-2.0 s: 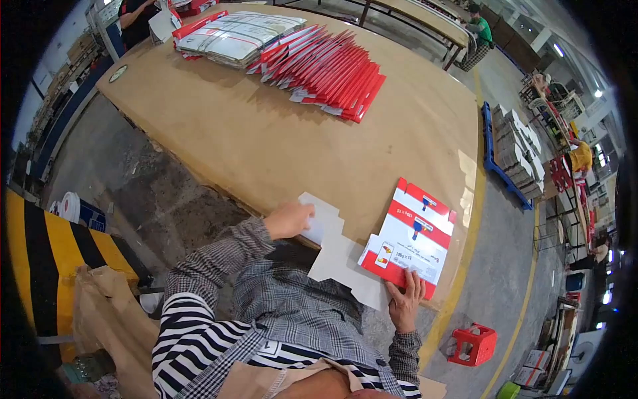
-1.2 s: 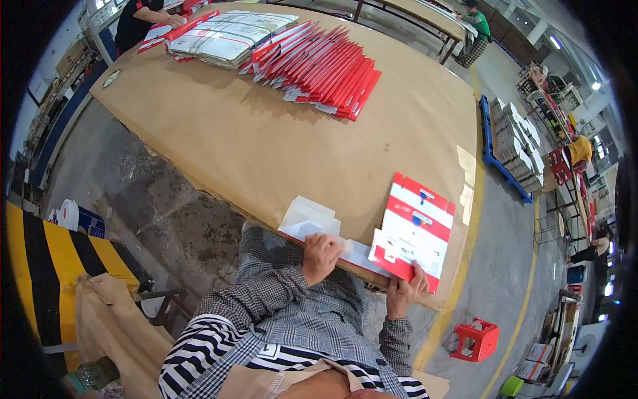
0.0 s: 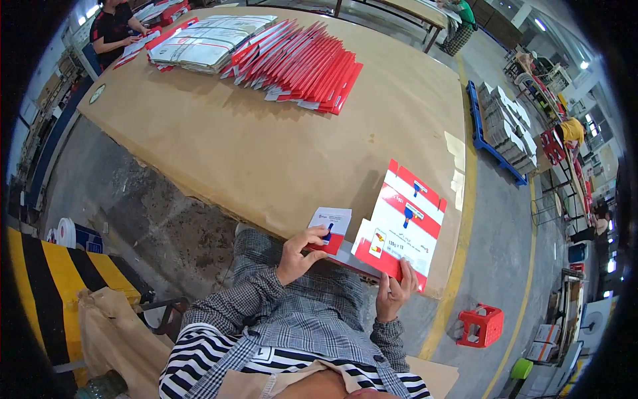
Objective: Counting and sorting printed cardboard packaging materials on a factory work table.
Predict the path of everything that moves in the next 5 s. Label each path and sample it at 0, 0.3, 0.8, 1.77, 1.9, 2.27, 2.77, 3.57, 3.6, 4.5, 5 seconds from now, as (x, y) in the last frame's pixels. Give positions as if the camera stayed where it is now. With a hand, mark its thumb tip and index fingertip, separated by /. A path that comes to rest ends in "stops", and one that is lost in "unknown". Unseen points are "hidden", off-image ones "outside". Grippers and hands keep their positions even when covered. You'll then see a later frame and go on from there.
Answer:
red and white flat carton: (397, 230) (394, 231) (395, 231) (399, 239) (402, 243) (383, 224) (373, 144) (348, 79) (347, 78) (339, 85) (355, 88)
fanned row of red folded cartons: (299, 65) (299, 65) (299, 65) (299, 65) (299, 65) (299, 65) (299, 65) (288, 65) (287, 65) (281, 68) (294, 43)
left hand: (328, 257)/(324, 249) (332, 252)/(334, 245) (342, 253)/(340, 244) (362, 236)/(351, 235) (367, 261)/(356, 257) (318, 245)/(315, 244) (248, 193)/(241, 185) (257, 200)/(253, 188) (258, 198)/(254, 185) (215, 183)/(209, 171) (267, 46)/(260, 35)
right hand: (384, 276)/(387, 279) (375, 275)/(382, 285) (373, 274)/(380, 285) (369, 290)/(368, 288) (382, 285)/(382, 275) (403, 276)/(411, 257) (411, 165)/(414, 148) (340, 85)/(348, 89) (339, 86)/(349, 90) (327, 97)/(341, 98) (340, 96)/(353, 98)

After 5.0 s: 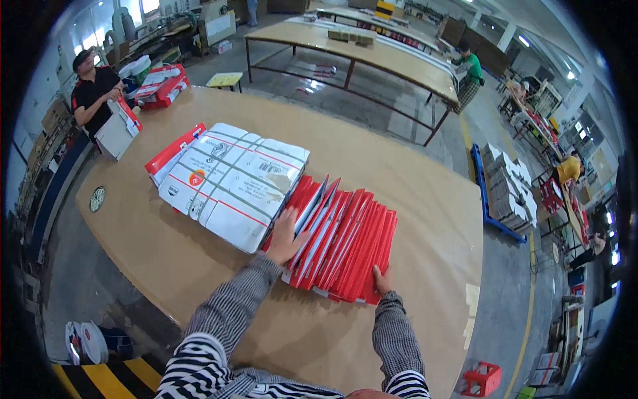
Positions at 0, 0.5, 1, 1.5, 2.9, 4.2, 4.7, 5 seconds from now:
red and white flat carton: (387, 251) (380, 254) (353, 227) (356, 228) hidden hidden hidden hidden
fanned row of red folded cartons: (341, 239) (324, 234) (314, 219) (319, 219) (319, 213) (319, 223) stops
left hand: (308, 233)/(295, 209) (335, 257)/(316, 227) (312, 232)/(299, 208) (323, 243)/(305, 216) (325, 232)/(308, 210) (260, 348)/(259, 340) (246, 335)/(243, 338) (240, 341)/(238, 345)
right hand: (374, 265)/(383, 258) (372, 260)/(374, 259) (325, 240)/(355, 243) (329, 245)/(357, 247) (331, 239)/(357, 237) (326, 322)/(336, 304) (327, 328)/(333, 312) (325, 346)/(329, 331)

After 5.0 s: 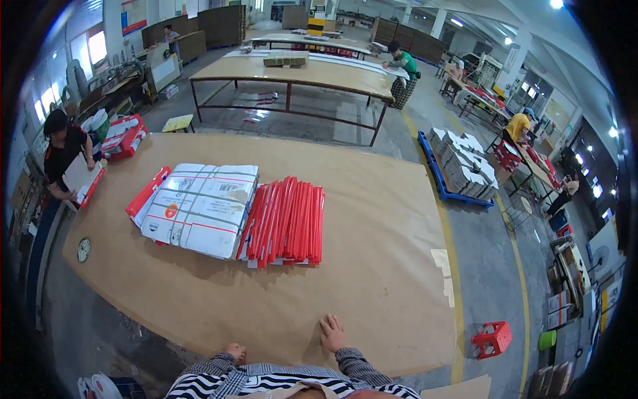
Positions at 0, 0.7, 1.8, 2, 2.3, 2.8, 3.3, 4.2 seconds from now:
bunch of red and white folded cartons: hidden hidden hidden hidden hidden (322, 223) (334, 226) (339, 305)
left hand: (246, 348)/(246, 353) (258, 351)/(256, 353) (278, 341)/(276, 343) (262, 343)/(260, 345) (245, 352)/(246, 356) (224, 352)/(226, 356) (313, 257)/(313, 245) (355, 323)/(359, 313)
right hand: (323, 334)/(323, 320) (353, 364)/(357, 357) outside (351, 339)/(351, 337) (329, 247)/(332, 248) (310, 233)/(315, 236) (332, 241)/(339, 238) (388, 341)/(389, 309)

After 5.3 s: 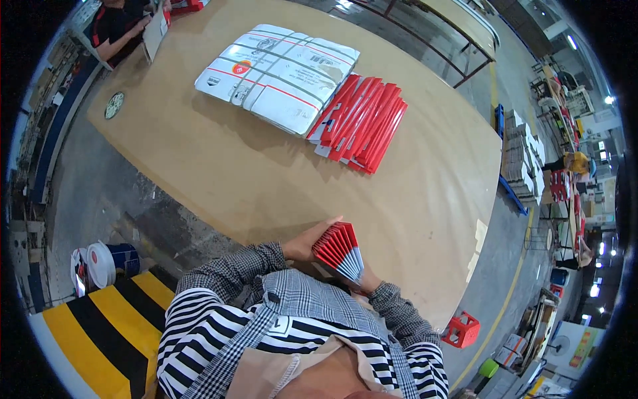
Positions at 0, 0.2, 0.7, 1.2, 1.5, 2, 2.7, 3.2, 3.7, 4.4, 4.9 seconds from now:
bunch of red and white folded cartons: (339, 251) (342, 245) (343, 246) (339, 246) (340, 247) (337, 249) (321, 251) (286, 220) (272, 214) (297, 208) (290, 214)
red and white flat carton: hidden hidden hidden hidden hidden hidden hidden (339, 112) (369, 102) (315, 216) hidden
left hand: (331, 263)/(341, 218) (333, 260)/(328, 217) (325, 264)/(321, 245) (329, 268)/(319, 245) (330, 264)/(324, 245) (330, 268)/(336, 230) (318, 263)/(318, 238) (285, 235)/(279, 207) (270, 228)/(270, 201) (291, 229)/(301, 190) (284, 227)/(282, 182)
right hand: (332, 271)/(343, 237) (337, 270)/(342, 243) (335, 271)/(339, 252) (334, 265)/(335, 248) (332, 271)/(344, 236) (331, 270)/(343, 233) (355, 199)/(350, 197) (335, 121)/(343, 122) (395, 114)/(400, 110) (309, 193)/(303, 185) (296, 240)/(292, 204)

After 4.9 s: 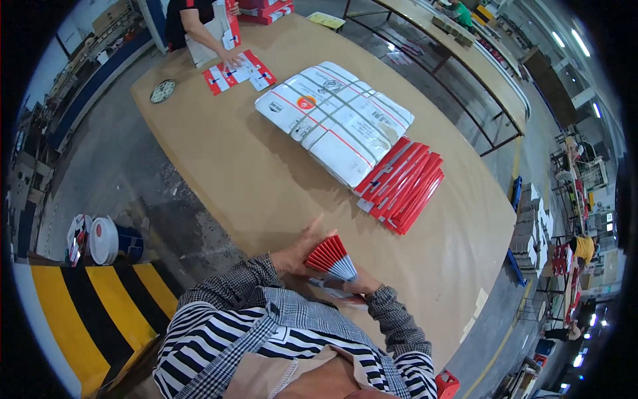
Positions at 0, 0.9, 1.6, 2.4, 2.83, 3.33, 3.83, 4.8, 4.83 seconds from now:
bunch of red and white folded cartons: (332, 260) (226, 180) (152, 176) (167, 170) (170, 169) (150, 175) (137, 174) (204, 204) (198, 202)
round metal dish of rubber bands: (162, 91) (162, 91) (165, 88) (185, 103) (181, 104) (181, 104) (187, 106) (339, 249) (336, 247)
left hand: (322, 271)/(333, 232) (215, 195)/(220, 172) (155, 181)/(152, 177) (164, 176)/(169, 168) (165, 179)/(170, 168) (149, 180)/(155, 169) (140, 181)/(139, 169) (199, 229)/(206, 206) (197, 230)/(205, 206)
right hand: (332, 285)/(333, 251) (242, 208)/(238, 206) (178, 105)/(178, 101) (202, 121)/(205, 118) (237, 127)/(238, 123) (215, 134)/(218, 137) (211, 123)/(212, 131) (344, 268)/(341, 276) (346, 270)/(343, 278)

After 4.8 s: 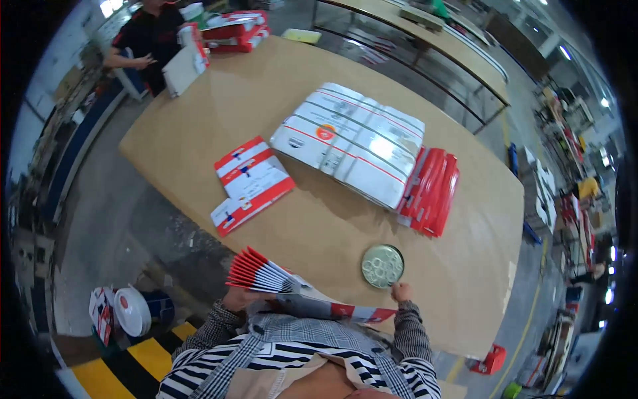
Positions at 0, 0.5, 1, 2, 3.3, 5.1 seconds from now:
bunch of red and white folded cartons: (263, 275) (207, 275) (216, 273) (456, 306) (449, 301) (451, 329)
red and white flat carton: (252, 183) (252, 183) (265, 165) (468, 242) stops
thin pale rubber band: hidden hidden hidden (485, 302) hidden (471, 296)
left hand: (275, 303)/(272, 276) (218, 290)/(209, 271) (225, 285)/(214, 260) (446, 315)/(457, 292) (437, 316)/(452, 290) (459, 318)/(465, 315)
right hand: (393, 282)/(392, 290) (292, 192)/(305, 185) (309, 184)/(308, 180) (487, 301)/(487, 294) (443, 267)/(432, 263) (452, 308)/(453, 294)

